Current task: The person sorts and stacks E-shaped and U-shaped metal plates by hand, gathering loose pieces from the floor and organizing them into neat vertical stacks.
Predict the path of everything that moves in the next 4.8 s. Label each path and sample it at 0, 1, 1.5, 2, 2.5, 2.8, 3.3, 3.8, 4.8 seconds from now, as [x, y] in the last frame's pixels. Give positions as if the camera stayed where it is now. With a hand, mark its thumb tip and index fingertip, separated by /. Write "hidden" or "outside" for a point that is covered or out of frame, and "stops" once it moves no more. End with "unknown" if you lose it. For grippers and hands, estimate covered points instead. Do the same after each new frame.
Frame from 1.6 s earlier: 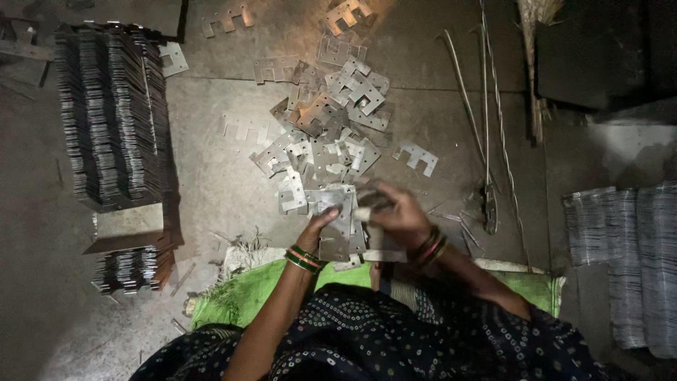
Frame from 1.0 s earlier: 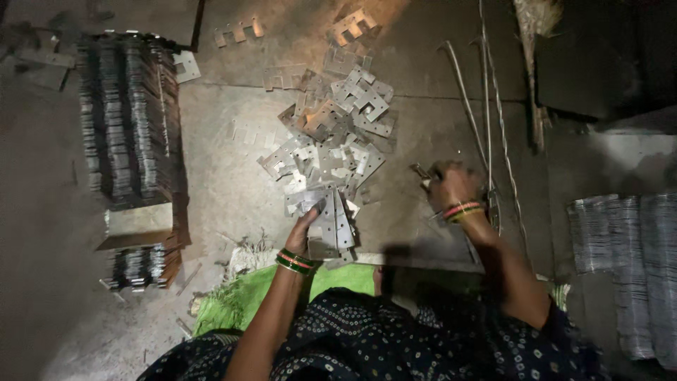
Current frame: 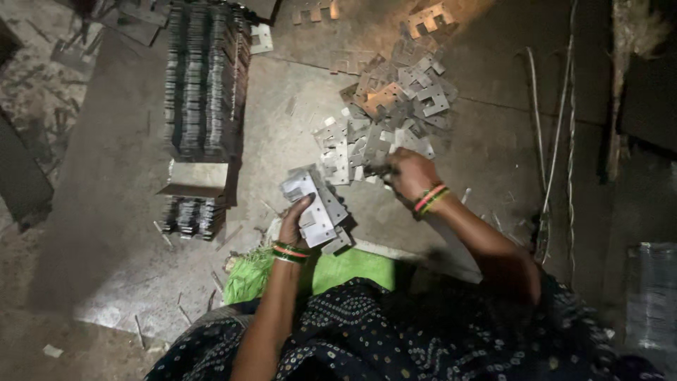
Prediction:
bundle of E-shaped metal plates: [316, 210] [410, 218] [390, 219] [407, 225] [410, 225] [406, 218] [402, 219] [404, 217] [391, 220]
left hand: [308, 202]/[316, 193] [395, 237]/[392, 215] [375, 198]/[382, 194] [389, 191]/[397, 172] [385, 193]/[393, 177] [376, 180]/[395, 171] [372, 180]/[394, 172] [373, 188]/[386, 176] [379, 233]/[366, 201]
right hand: [394, 172]/[385, 159] [410, 236]/[426, 190] [402, 241]/[412, 193] [411, 242]/[433, 200] [403, 240]/[429, 200] [403, 247]/[425, 195] [407, 236]/[422, 196] [402, 235]/[424, 194] [395, 234]/[399, 206]

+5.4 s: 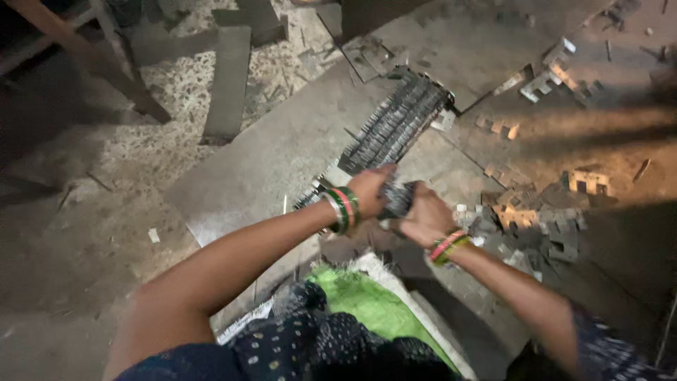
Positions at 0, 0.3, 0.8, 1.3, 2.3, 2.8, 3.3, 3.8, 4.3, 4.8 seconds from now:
bundle of E-shaped metal plates: [397, 199] [342, 172] [335, 177] [333, 182] [346, 173] [348, 181] [370, 175] stops
left hand: [378, 197]/[393, 167] [334, 175]/[335, 142] [332, 162]/[331, 148] [335, 165]/[333, 147] [351, 156]/[346, 143] [353, 147]/[350, 135] [364, 147]/[358, 123] [464, 244]/[449, 221] [460, 249]/[448, 219] [456, 247]/[450, 243]
right hand: [389, 226]/[414, 198] [343, 202]/[362, 161] [331, 199]/[352, 162] [333, 214]/[351, 165] [337, 210]/[353, 173] [337, 207]/[362, 161] [649, 357]/outside [571, 264]/[572, 249] [573, 266]/[575, 251] [570, 294]/[592, 291]

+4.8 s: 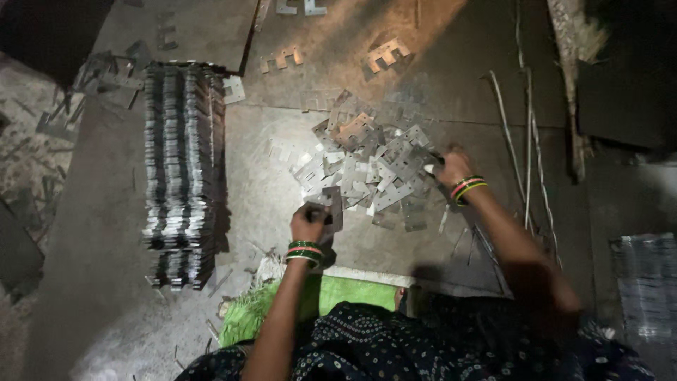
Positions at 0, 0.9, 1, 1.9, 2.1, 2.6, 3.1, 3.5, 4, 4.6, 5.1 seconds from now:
bundle of E-shaped metal plates: [326, 208] [367, 208] [367, 215] [330, 226] [328, 216] [330, 215] [316, 224] [322, 233] [316, 231] [304, 240] [307, 237]
left hand: [327, 208]/[322, 209] [364, 212]/[355, 200] [366, 217]/[358, 201] [326, 216]/[326, 204] [310, 206]/[326, 200] [315, 206]/[319, 193] [306, 219]/[314, 206] [282, 212]/[328, 212] [272, 220]/[313, 211] [260, 225]/[295, 212] [280, 218]/[312, 220]
right hand: [430, 170]/[441, 154] [411, 186]/[410, 160] [415, 179]/[402, 156] [382, 138]/[374, 132] [361, 159]/[359, 138] [368, 172]/[358, 153] [366, 179]/[354, 176] [348, 201]/[358, 179] [339, 206]/[338, 182] [347, 204]/[333, 202] [366, 154]/[366, 132]

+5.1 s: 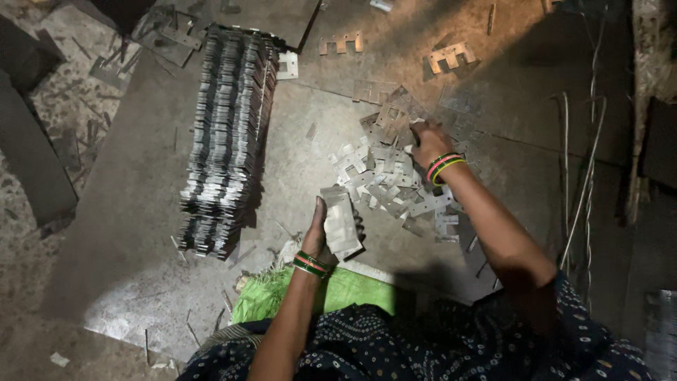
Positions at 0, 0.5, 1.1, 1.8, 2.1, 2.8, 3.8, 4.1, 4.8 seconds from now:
bundle of E-shaped metal plates: [341, 222] [343, 222] [351, 223] [348, 221] [352, 207] [351, 212] [344, 209] [339, 210] [326, 211]
left hand: [318, 199]/[349, 207] [325, 204]/[349, 207] [331, 191]/[357, 194] [319, 187]/[349, 189] [325, 177]/[353, 177] [341, 190]/[351, 183] [323, 192]/[343, 187] [335, 193]/[344, 191] [319, 196]/[331, 191]
right hand: [409, 151]/[414, 129] [413, 159]/[419, 145] [400, 211]/[393, 215] [483, 166]/[479, 147] [410, 180]/[411, 169] [416, 188]/[414, 169] [387, 198]/[394, 172] [393, 215]/[391, 205] [388, 185]/[372, 166]

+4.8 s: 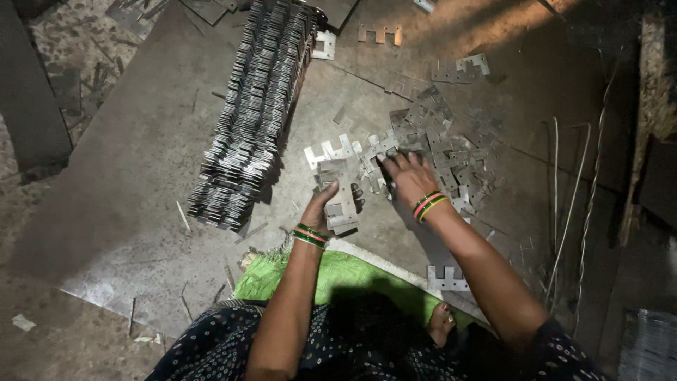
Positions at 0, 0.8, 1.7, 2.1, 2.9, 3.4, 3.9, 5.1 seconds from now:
bundle of E-shaped metal plates: [338, 198] [340, 201] [337, 207] [334, 207] [311, 216] [312, 217] [313, 214] [327, 210]
left hand: [334, 182]/[345, 180] [326, 185]/[343, 180] [310, 184]/[333, 180] [304, 183]/[332, 184] [285, 198]/[310, 196] [292, 202]/[313, 196] [288, 204]/[309, 195] [306, 199]/[324, 190]
right hand: [400, 183]/[388, 161] [405, 156]/[411, 147] [383, 185]/[377, 170] [395, 185]/[383, 164] [331, 165]/[318, 151] [359, 138]/[358, 119] [347, 148]/[347, 129] [385, 194]/[368, 180]

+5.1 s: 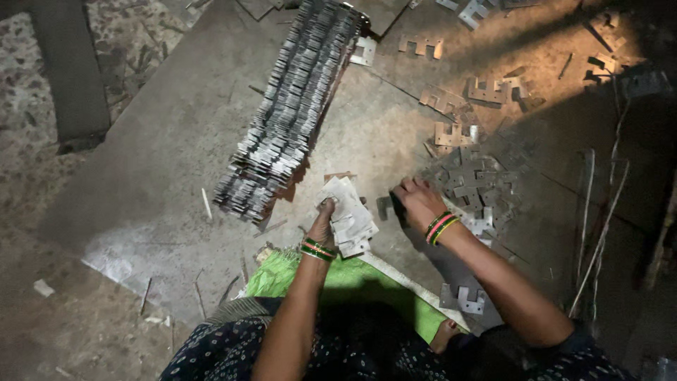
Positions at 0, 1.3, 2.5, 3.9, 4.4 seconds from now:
left hand: [328, 202]/[346, 195] [339, 201]/[354, 196] [337, 202]/[357, 196] [330, 207]/[346, 197] [319, 215]/[333, 210]
right hand: [409, 204]/[393, 189] [412, 153]/[432, 122] [443, 160]/[448, 139] [421, 159]/[423, 136] [440, 118]/[449, 101]

